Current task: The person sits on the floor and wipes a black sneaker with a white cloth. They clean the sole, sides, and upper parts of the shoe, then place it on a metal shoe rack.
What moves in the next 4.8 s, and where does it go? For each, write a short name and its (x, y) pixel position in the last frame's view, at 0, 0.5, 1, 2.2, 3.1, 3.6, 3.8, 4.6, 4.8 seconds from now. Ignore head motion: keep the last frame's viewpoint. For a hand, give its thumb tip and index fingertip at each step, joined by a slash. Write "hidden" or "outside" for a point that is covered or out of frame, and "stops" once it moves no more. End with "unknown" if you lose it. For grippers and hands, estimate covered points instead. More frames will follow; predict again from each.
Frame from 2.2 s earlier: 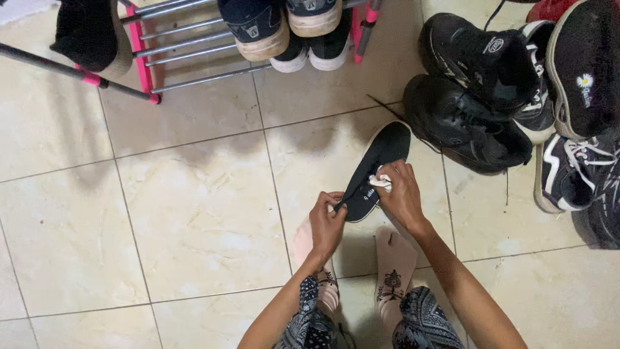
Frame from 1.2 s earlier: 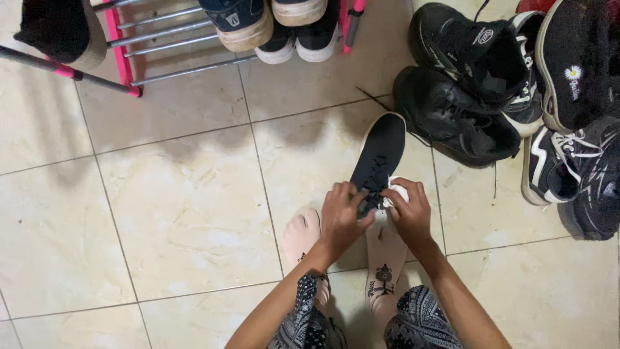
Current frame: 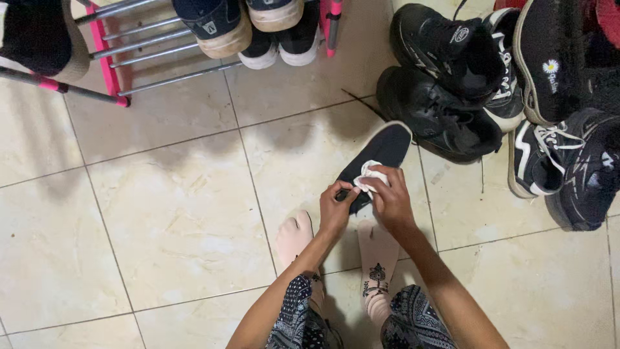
black canvas sneaker with daisy print: (373, 165) (373, 176) (367, 176) (373, 172) (363, 164) (364, 164) (367, 164) (367, 159) (363, 157)
white cloth: (370, 177) (374, 199) (393, 179) (367, 190) (373, 216) (368, 211) (372, 208) (381, 175) (379, 149)
left hand: (360, 189)/(354, 192) (355, 189)/(349, 190) (355, 189)/(352, 186) (342, 174)/(341, 175) (355, 203)/(347, 198) (353, 217)/(343, 207) (352, 217)/(343, 205) (339, 197)/(339, 186) (348, 196)/(338, 174)
right hand: (384, 186)/(372, 178) (371, 193)/(368, 183) (391, 186)/(401, 172) (370, 194)/(371, 186) (363, 222)/(369, 209) (357, 216)/(363, 206) (358, 208)/(360, 204) (368, 178)/(368, 169) (374, 159)/(380, 147)

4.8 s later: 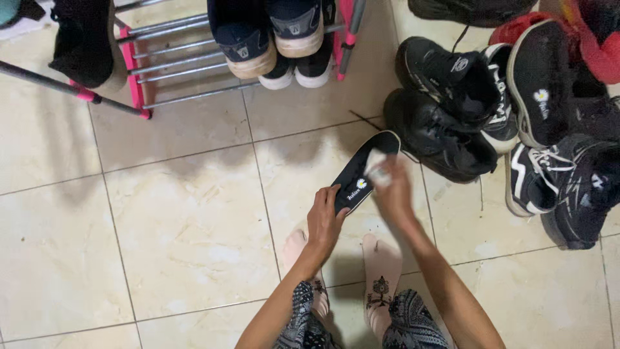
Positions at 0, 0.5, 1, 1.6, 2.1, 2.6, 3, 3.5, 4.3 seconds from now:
black canvas sneaker with daisy print: (362, 175) (370, 178) (419, 163) (428, 196) (405, 185) (396, 184) (375, 188) (370, 189) (372, 194)
white cloth: (377, 168) (390, 210) (442, 181) (438, 200) (454, 194) (419, 204) (393, 190) (387, 176) (398, 168)
left hand: (347, 211)/(340, 190) (335, 189)/(342, 184) (410, 171)/(390, 144) (422, 195)/(410, 166) (390, 198)/(381, 173) (387, 212)/(400, 177) (375, 210)/(382, 169) (365, 206)/(382, 166) (354, 205)/(375, 179)
right hand: (372, 177)/(377, 166) (386, 187)/(382, 191) (427, 171)/(443, 163) (443, 191)/(447, 171) (448, 187)/(450, 174) (421, 189)/(438, 176) (392, 186)/(393, 176) (380, 190)/(387, 159) (406, 181)/(397, 166)

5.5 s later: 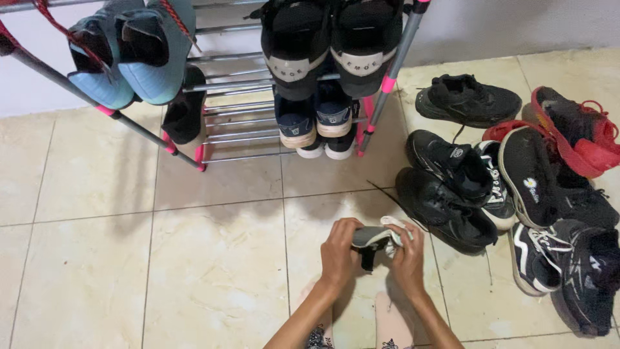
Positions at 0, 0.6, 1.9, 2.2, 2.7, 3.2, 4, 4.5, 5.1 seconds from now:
black canvas sneaker with daisy print: (372, 243) (369, 242) outside outside outside hidden hidden hidden hidden
white cloth: (393, 234) (393, 251) (411, 57) (421, 39) (434, 17) (464, 205) (441, 277) (458, 268) (444, 235)
all-black lace-up sneaker: (446, 210) (446, 210) (446, 210) (446, 210) (446, 210) (446, 210) (413, 244) (427, 235) (430, 244)
left hand: (349, 245)/(359, 229) (354, 227)/(348, 210) (359, 18)/(340, 0) (378, 40)/outside outside (396, 197)/(389, 182) (377, 234)/(355, 211) (397, 240)/(401, 205) (412, 261)/(416, 230)
right hand: (404, 247)/(392, 228) (379, 256)/(388, 237) (405, 43)/(387, 46) (410, 24)/(409, 25) (409, 5)/outside (443, 203)/(459, 196) (428, 275)/(440, 270) (442, 266)/(455, 256) (440, 237)/(445, 223)

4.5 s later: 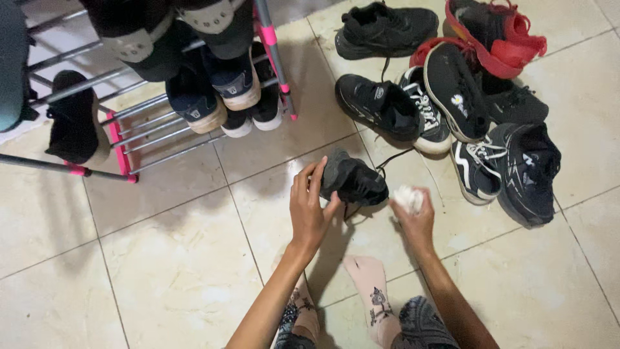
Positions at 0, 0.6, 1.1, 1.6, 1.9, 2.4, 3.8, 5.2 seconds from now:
white cloth: (407, 200) (381, 172) (388, 168) (389, 183) (376, 188) (389, 185) (363, 217) (377, 188)
all-black lace-up sneaker: (353, 181) (361, 187) (345, 181) (350, 185) (348, 184) (348, 187) (354, 202) (350, 196)
left hand: (335, 192)/(324, 156) (351, 210)/(345, 178) (321, 196)/(331, 163) (358, 208)/(334, 168) (344, 212)/(338, 168) (347, 212)/(346, 172) (320, 216)/(335, 178) (347, 233)/(335, 189)
right hand: (391, 202)/(403, 189) (379, 175)/(379, 160) (388, 176)/(393, 164) (379, 190)/(376, 180) (376, 189)/(370, 181) (386, 191)/(380, 180) (367, 233)/(354, 214) (375, 193)/(371, 180)

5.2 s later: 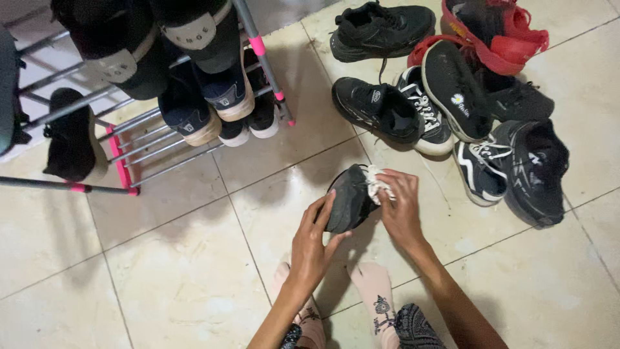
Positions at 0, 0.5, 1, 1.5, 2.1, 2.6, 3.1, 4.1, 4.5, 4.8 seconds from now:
white cloth: (379, 184) (378, 182) (369, 187) (354, 191) (379, 187) (363, 179) (369, 171) (400, 173) (387, 189) (351, 184)
all-black lace-up sneaker: (349, 199) (346, 198) (343, 194) (346, 195) (348, 205) (330, 202) (344, 189) (343, 185) (332, 189) (331, 188)
left hand: (349, 233)/(333, 188) (338, 235)/(333, 195) (331, 232)/(328, 192) (334, 233)/(319, 191) (330, 245)/(338, 202) (293, 235)/(290, 202) (330, 225)/(312, 195) (324, 220)/(311, 194) (308, 210)/(301, 192) (314, 214)/(307, 198)
right hand: (377, 189)/(373, 176) (375, 191)/(365, 180) (379, 197)/(371, 181) (369, 197)/(364, 183) (385, 190)/(377, 181) (366, 184)/(360, 169) (372, 179)/(366, 165) (391, 173)/(400, 165) (383, 196)/(386, 179) (352, 196)/(354, 173)

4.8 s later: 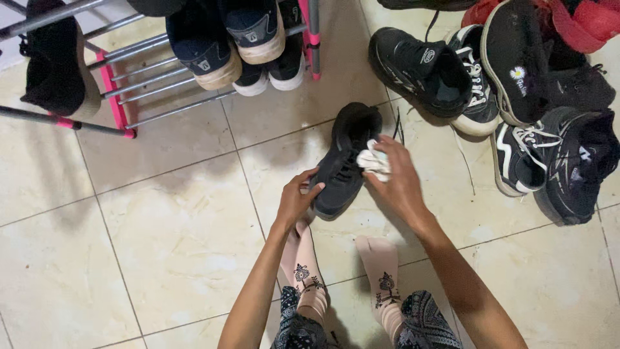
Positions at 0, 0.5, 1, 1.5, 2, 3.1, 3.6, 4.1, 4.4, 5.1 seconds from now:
white cloth: (374, 161) (382, 170) (347, 161) (367, 172) (394, 163) (386, 159) (357, 178) (418, 164) (346, 173) (453, 165)
all-black lace-up sneaker: (346, 161) (342, 168) (344, 168) (342, 173) (340, 169) (337, 171) (337, 174) (326, 170) (333, 175) (332, 176)
left hand: (324, 186)/(317, 168) (338, 166)/(342, 151) (338, 165)/(339, 158) (343, 169)/(340, 164) (337, 169)/(332, 162) (334, 175)/(342, 157) (346, 167)/(348, 161) (334, 163)/(332, 157) (339, 170)/(338, 164) (336, 166)/(334, 162)
right hand: (372, 174)/(379, 149) (378, 178)/(381, 158) (355, 171)/(348, 149) (375, 176)/(372, 159) (393, 169)/(394, 151) (376, 169)/(383, 152) (364, 174)/(357, 165) (406, 164)/(416, 152) (351, 178)/(343, 160) (455, 171)/(457, 158)

